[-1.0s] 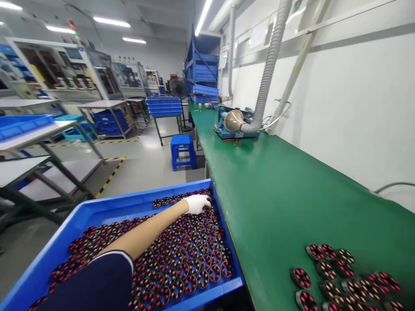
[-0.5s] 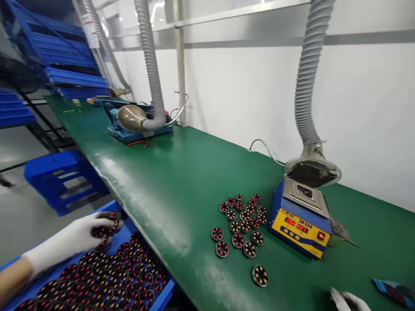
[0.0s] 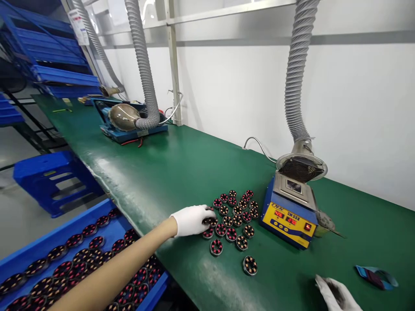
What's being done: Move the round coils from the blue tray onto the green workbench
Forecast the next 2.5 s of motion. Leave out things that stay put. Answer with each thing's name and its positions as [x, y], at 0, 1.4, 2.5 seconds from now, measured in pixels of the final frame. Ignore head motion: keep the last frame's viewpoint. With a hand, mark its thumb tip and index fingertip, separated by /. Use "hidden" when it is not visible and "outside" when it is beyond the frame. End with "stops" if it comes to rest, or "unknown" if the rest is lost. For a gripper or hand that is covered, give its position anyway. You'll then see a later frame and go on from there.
cluster of round black-and-red coils: [234, 221] [228, 239] [259, 269]
left hand: [206, 225]/[214, 220] [209, 264]/[221, 211] [229, 304]/[250, 241]
right hand: [294, 270]/[299, 262] [222, 209]/[223, 204] [240, 308]/[258, 268]

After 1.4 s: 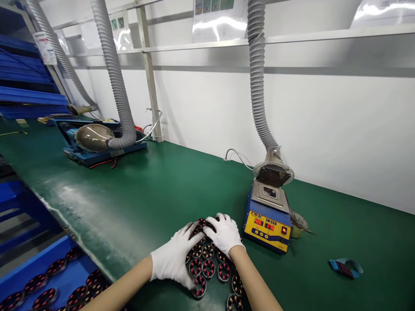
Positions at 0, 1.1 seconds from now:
cluster of round black-and-red coils: [211, 259] [243, 287]
left hand: [192, 294]/[204, 229] outside/[234, 256]
right hand: [205, 226]/[206, 221] outside/[244, 286]

